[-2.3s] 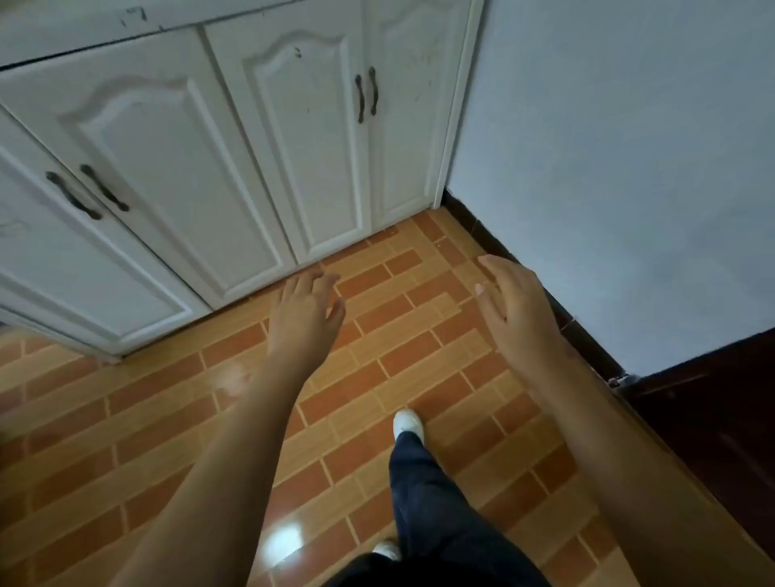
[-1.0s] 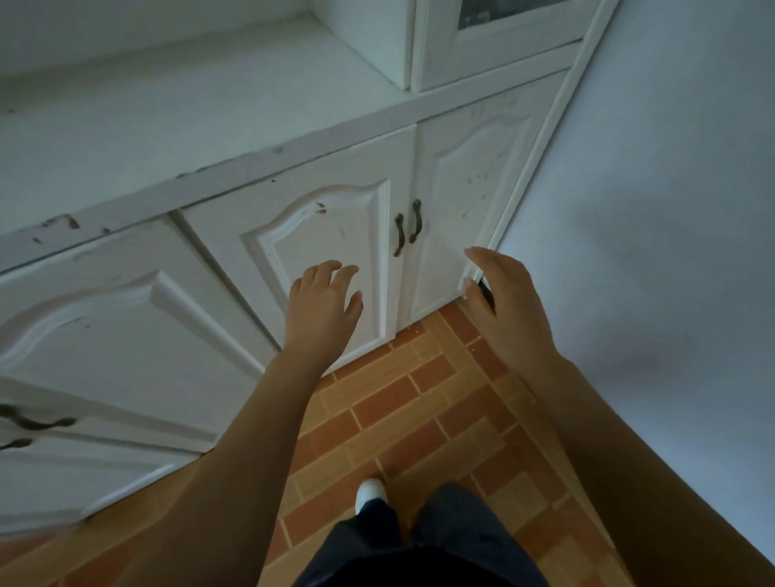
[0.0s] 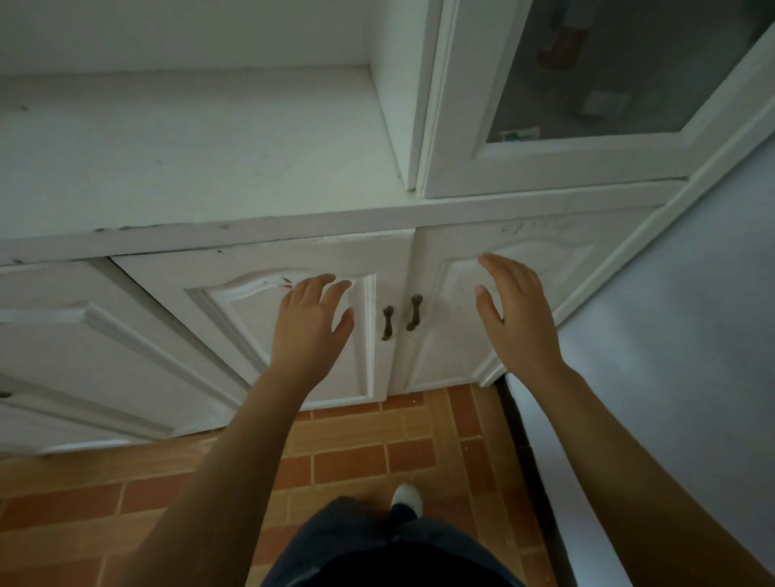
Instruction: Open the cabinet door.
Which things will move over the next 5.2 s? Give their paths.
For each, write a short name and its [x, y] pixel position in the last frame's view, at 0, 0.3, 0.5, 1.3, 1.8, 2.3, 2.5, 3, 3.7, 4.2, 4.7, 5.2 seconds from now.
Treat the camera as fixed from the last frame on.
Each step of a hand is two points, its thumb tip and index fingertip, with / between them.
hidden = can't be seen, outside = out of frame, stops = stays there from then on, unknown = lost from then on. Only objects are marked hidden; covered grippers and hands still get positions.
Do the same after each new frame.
white-framed glass cabinet door: [599, 79] [599, 79] [599, 79] [599, 79] [599, 79] outside outside outside outside outside outside outside
left hand: [350, 308]/[343, 281] [361, 285]/[354, 253] [360, 236]/[351, 201] [388, 80]/[381, 22] [409, 77]/outside [397, 88]/outside [396, 83]/outside [396, 79]/outside [440, 52]/outside [643, 255]/[762, 158] outside outside
right hand: [479, 286]/[481, 257] [485, 252]/[485, 220] [498, 205]/[501, 166] outside outside outside outside outside [599, 53]/outside outside unknown

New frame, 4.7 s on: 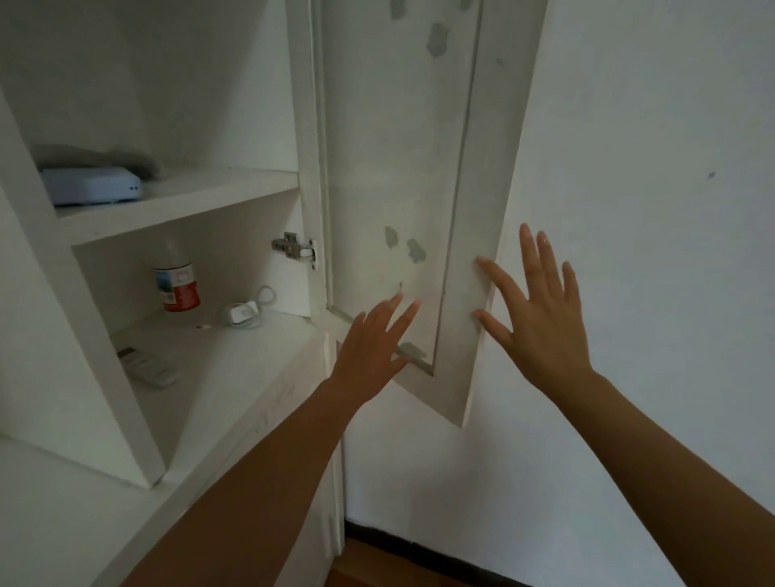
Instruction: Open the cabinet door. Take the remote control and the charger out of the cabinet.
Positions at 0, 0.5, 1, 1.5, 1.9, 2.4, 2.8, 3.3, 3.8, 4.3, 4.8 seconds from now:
white-framed glass cabinet door: [406, 188] [417, 176] [417, 181] [414, 185] [348, 243] stops
white remote control: [149, 367] [149, 367] [149, 367] [149, 367] [149, 367] [149, 367] [149, 367] [149, 367] [149, 367] [141, 348] [141, 351]
left hand: [412, 354]/[414, 296] [432, 311]/[443, 269] [429, 301]/[441, 268] [430, 306]/[442, 269] [414, 300]/[419, 264] [265, 371]/[256, 350] [236, 385]/[224, 364] [202, 362]/[188, 345] [187, 365]/[142, 359] [158, 362]/[114, 348] [161, 368]/[117, 350]
right hand: [474, 308]/[485, 254] [519, 280]/[522, 232] [501, 271]/[513, 229] [498, 266]/[510, 229] [467, 281]/[469, 241] [359, 315]/[352, 285] [324, 335]/[314, 315] [287, 320]/[278, 302] [274, 311]/[265, 293] [248, 319]/[243, 298] [233, 327]/[223, 294]

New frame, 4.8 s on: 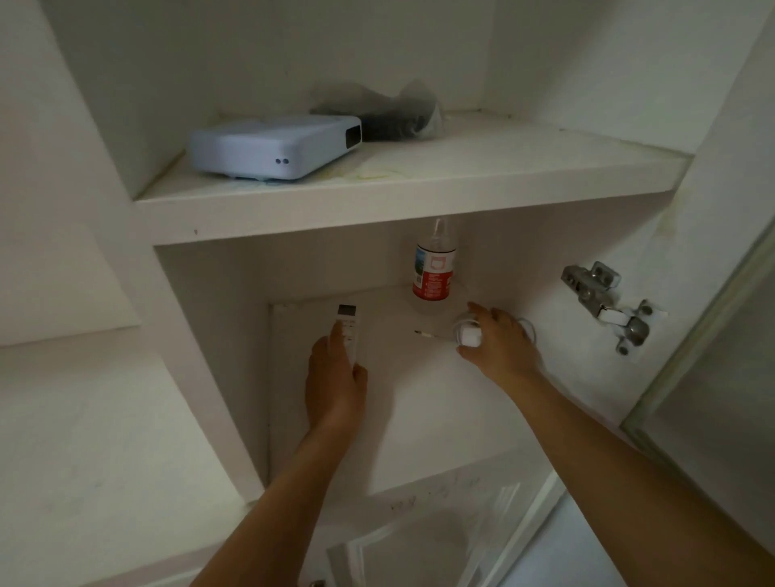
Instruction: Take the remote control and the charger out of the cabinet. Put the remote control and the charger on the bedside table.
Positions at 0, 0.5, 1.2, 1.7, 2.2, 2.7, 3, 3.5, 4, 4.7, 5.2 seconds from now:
white remote control: [346, 334] [346, 334] [349, 352] [343, 410] outside hidden hidden hidden hidden hidden hidden
white charger with cable: [472, 335] [473, 333] [485, 347] [479, 391] [416, 560] hidden hidden hidden hidden hidden hidden
left hand: [354, 361]/[333, 320] [355, 363]/[334, 322] [362, 387]/[341, 343] [369, 475]/[328, 418] outside unknown
right hand: [457, 350]/[471, 301] [465, 347]/[474, 314] [482, 367]/[492, 330] [472, 415]/[493, 372] outside/[436, 534] unknown

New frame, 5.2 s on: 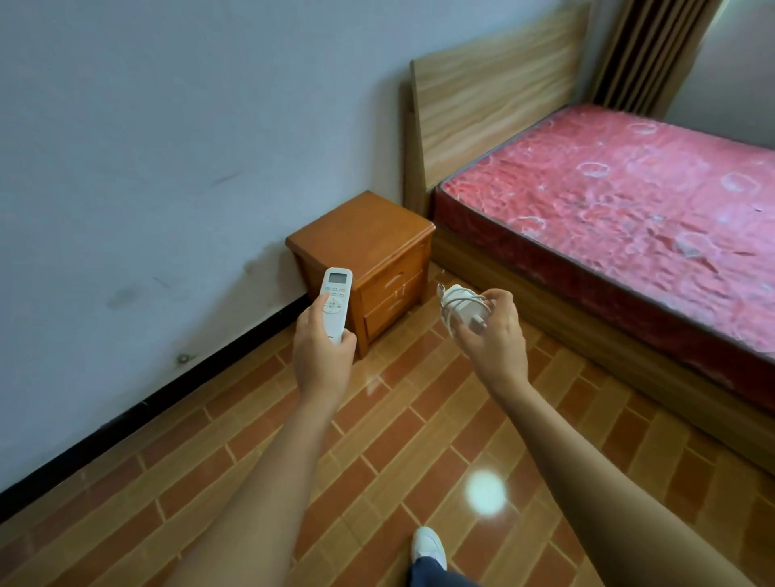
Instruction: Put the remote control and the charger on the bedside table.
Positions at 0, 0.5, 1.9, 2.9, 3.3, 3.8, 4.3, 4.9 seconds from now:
white remote control: [334, 304] [281, 194] [305, 139] [339, 186] [340, 190] [340, 188] [337, 182] [337, 182]
white charger with cable: [465, 309] [383, 217] [357, 184] [370, 220] stops
left hand: [346, 328]/[322, 292] [301, 241]/[282, 217] [322, 182]/[323, 169] [347, 223]/[347, 211] [346, 229]/[348, 215] [345, 229]/[346, 215] [340, 224]/[340, 212] [340, 163]/[342, 157]
right hand: [454, 315]/[482, 294] [378, 224]/[397, 207] [353, 188]/[369, 179] [368, 227]/[374, 220] [362, 233]/[368, 223] [361, 228]/[371, 219] [359, 226]/[371, 218] [361, 171]/[374, 166]

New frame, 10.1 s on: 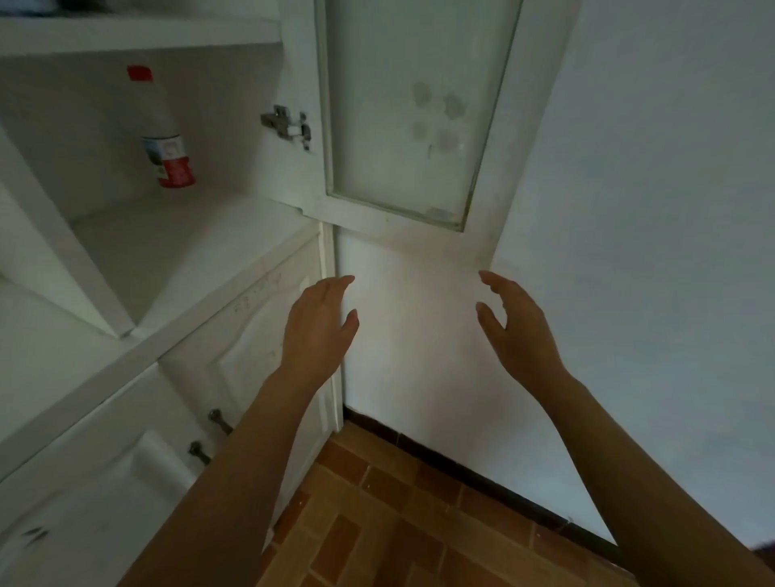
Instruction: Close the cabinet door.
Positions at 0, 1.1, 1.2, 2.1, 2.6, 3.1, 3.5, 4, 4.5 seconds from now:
white-framed glass cabinet door: [418, 115] [423, 35] [423, 31] [392, 48] [364, 60] [234, 36] [194, 16] [175, 18] [174, 19]
left hand: [353, 309]/[348, 275] [407, 213]/[415, 159] [407, 215]/[416, 161] [414, 246]/[402, 196] [420, 285]/[370, 200] [264, 294]/[205, 224] [188, 286]/[77, 218] [130, 278]/[14, 230] [104, 268]/[20, 234]
right hand: [478, 303]/[481, 269] [515, 173]/[528, 133] [517, 173]/[532, 130] [494, 156]/[466, 107] [435, 157]/[408, 89] [279, 171]/[242, 76] [165, 177]/[145, 70] [83, 186]/[96, 97] [69, 178]/[76, 89]

